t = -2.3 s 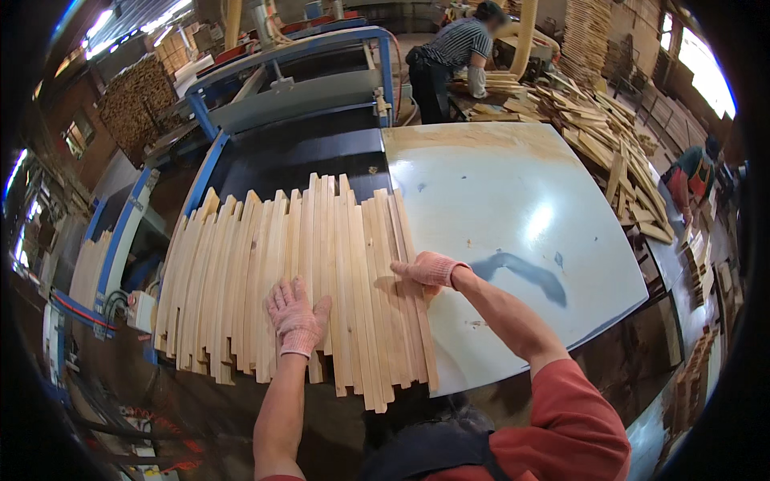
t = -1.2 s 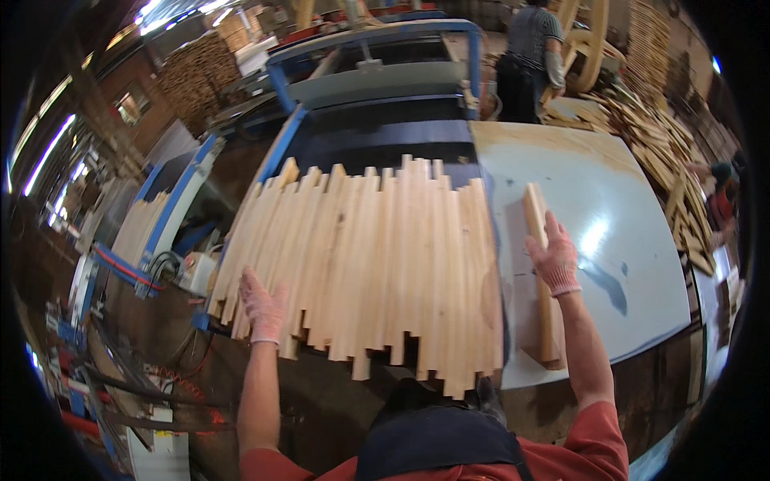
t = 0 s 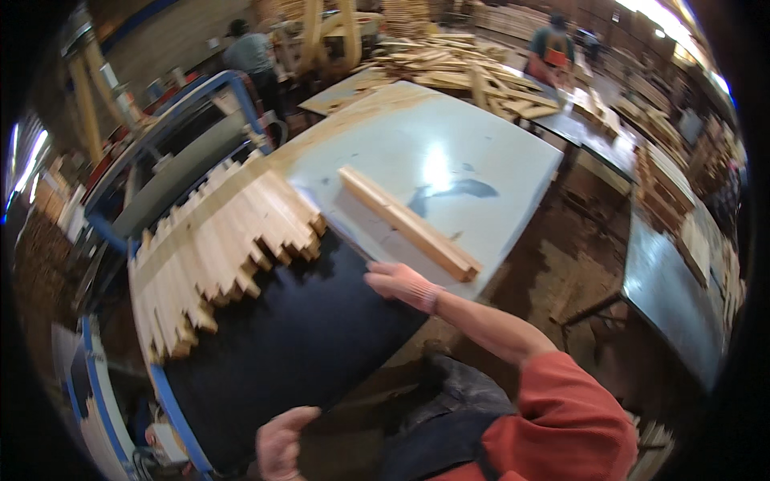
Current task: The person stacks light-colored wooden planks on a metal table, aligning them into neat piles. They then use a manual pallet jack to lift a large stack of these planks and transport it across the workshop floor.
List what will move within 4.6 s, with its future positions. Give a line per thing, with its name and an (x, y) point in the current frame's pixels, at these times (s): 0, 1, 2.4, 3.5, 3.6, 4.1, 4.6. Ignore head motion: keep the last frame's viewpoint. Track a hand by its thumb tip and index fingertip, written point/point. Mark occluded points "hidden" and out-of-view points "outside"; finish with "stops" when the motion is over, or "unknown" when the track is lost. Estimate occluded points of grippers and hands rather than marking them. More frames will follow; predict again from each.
small bundle of wooden slats: hidden hidden (603, 102) (603, 102) (603, 102) (602, 100) (619, 109)
left hand: (281, 419)/(288, 399) (574, 289)/(572, 290) (603, 173)/(598, 179) (607, 118)/(602, 120) (605, 115)/(598, 115) (608, 112)/(597, 106) (615, 110)/(613, 112)
right hand: (371, 273)/(374, 282) (563, 343)/(563, 341) (611, 237)/(611, 242) (617, 166)/(616, 169) (616, 166)/(615, 168) (615, 164)/(616, 165) (609, 158)/(606, 168)

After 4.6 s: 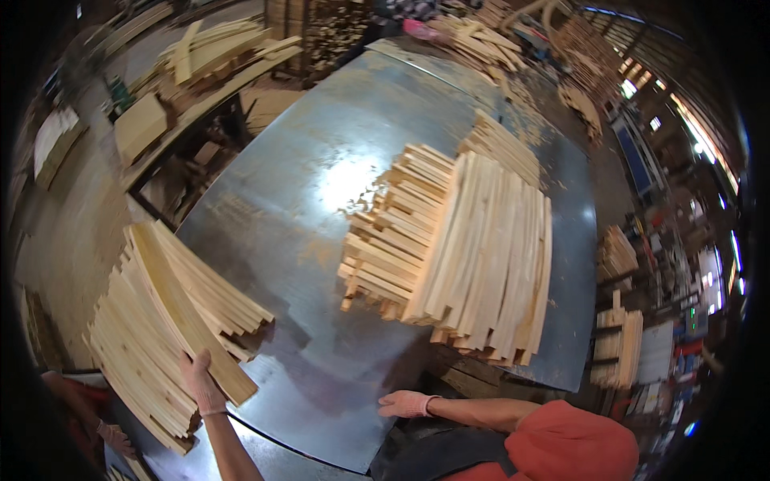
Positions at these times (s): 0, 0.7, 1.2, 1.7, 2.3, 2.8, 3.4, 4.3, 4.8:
small bundle of wooden slats: (186, 313) (431, 216) (416, 216) stops
large batch of wooden slats: (199, 295) (199, 295) (199, 295) (199, 295) (172, 312) (178, 305) (179, 307) (344, 413) (360, 413)
left hand: (205, 351)/(197, 338) (436, 260)/(404, 232) (276, 367)/(251, 365) (202, 404)/(197, 412) (209, 396)/(203, 412) (207, 389)/(191, 400) (161, 356)/(152, 371) (345, 466)/(327, 473) (322, 466)/(308, 463)
right hand: (381, 413)/(381, 402) (400, 397)/(394, 394) (363, 384)/(361, 383) (280, 310)/(285, 283) (262, 313)/(259, 299) (234, 270)/(242, 259) (223, 273)/(242, 271) (413, 377)/(416, 357) (408, 370)/(399, 356)

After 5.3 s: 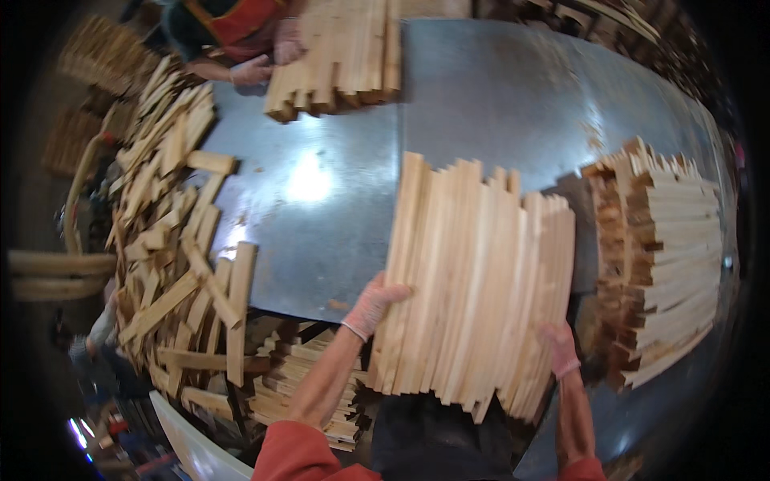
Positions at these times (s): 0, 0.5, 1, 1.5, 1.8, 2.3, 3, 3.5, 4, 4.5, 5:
large batch of wooden slats: (472, 289) (439, 365) outside outside outside outside outside outside outside hidden hidden
left hand: (409, 290)/(407, 276) (378, 385)/(372, 358) outside outside outside outside outside outside outside outside outside
right hand: (544, 326)/(541, 312) (536, 365)/(536, 340) (427, 473)/(407, 434) outside outside outside outside outside outside outside outside

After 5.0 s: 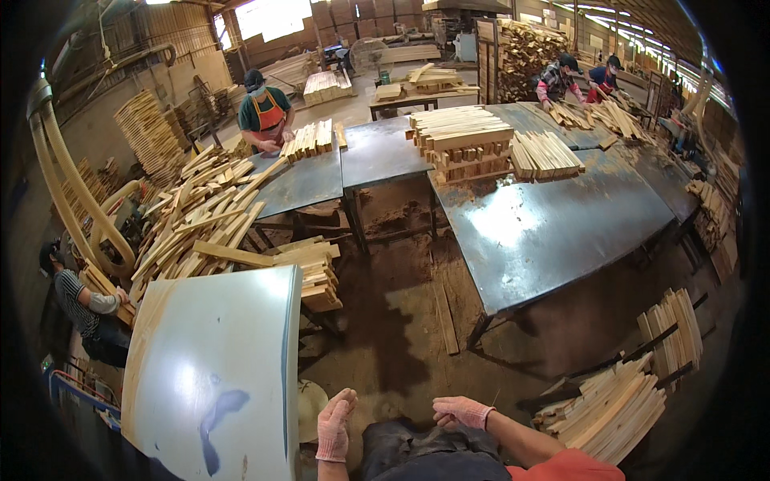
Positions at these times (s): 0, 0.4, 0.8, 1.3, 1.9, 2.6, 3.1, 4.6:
left hand: (342, 402)/(347, 392) (346, 297)/(352, 296) (358, 248)/(361, 249) (360, 205)/(361, 210) (363, 182)/(365, 188) (341, 179)/(345, 182) (340, 180)/(346, 184) (307, 160)/(299, 160)
right hand: (434, 408)/(439, 411) (438, 337)/(438, 339) (434, 287)/(434, 293) (410, 198)/(415, 200) (381, 172)/(384, 172) (362, 152)/(371, 152) (345, 148)/(354, 145) (335, 144)/(344, 145)

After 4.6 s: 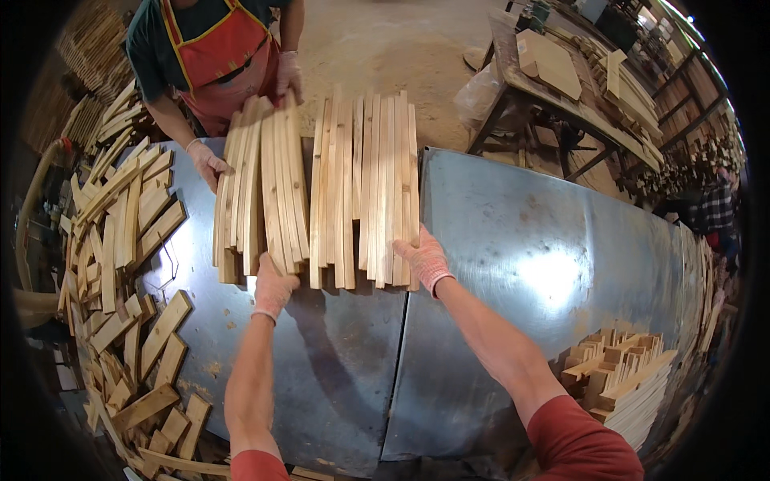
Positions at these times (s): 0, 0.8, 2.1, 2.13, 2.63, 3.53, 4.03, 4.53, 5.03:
batch of knotty wooden slats: (343, 192) (385, 295) (432, 410) (432, 410) (444, 461) hidden hidden hidden hidden
single wooden plank: (413, 196) (460, 306) (494, 423) (495, 423) (502, 463) hidden hidden hidden hidden
left hand: (295, 280)/(275, 257) (346, 407)/(322, 383) (379, 417)/(354, 394) (381, 419)/(354, 396) outside/(383, 460) unknown
right hand: (394, 244)/(417, 226) (445, 363)/(457, 333) (492, 396)/(492, 397) (490, 396)/(490, 398) (496, 428)/(491, 428) unknown

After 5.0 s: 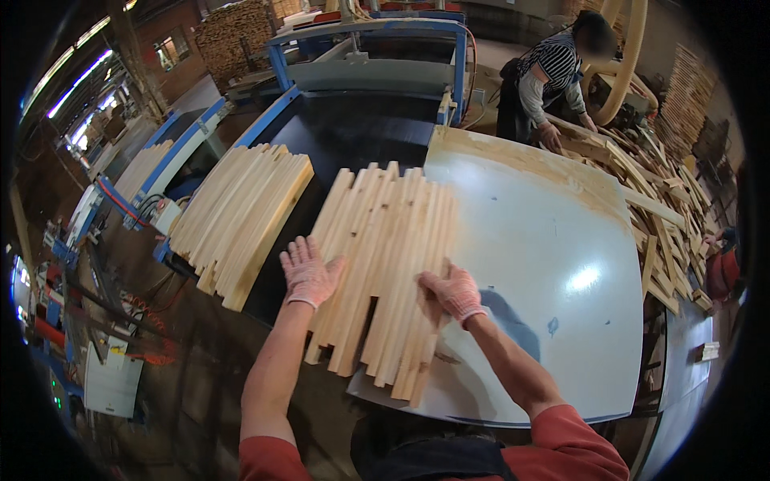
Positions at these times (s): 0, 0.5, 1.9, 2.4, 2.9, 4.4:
batch of knotty wooden slats: (383, 274) (347, 260) (302, 225) hidden hidden hidden
metal frame cart: (108, 355) (108, 355) (108, 355) (108, 355) (127, 424) hidden
left hand: (340, 258)/(306, 237) (305, 240)/(280, 220) (165, 304)/(165, 293) (225, 465)/(226, 464) (131, 382)/(131, 394) unknown
right hand: (425, 276)/(437, 273) (384, 250)/(401, 264) (286, 212)/(300, 188) (96, 354)/(90, 347) (109, 394)/(108, 393) unknown

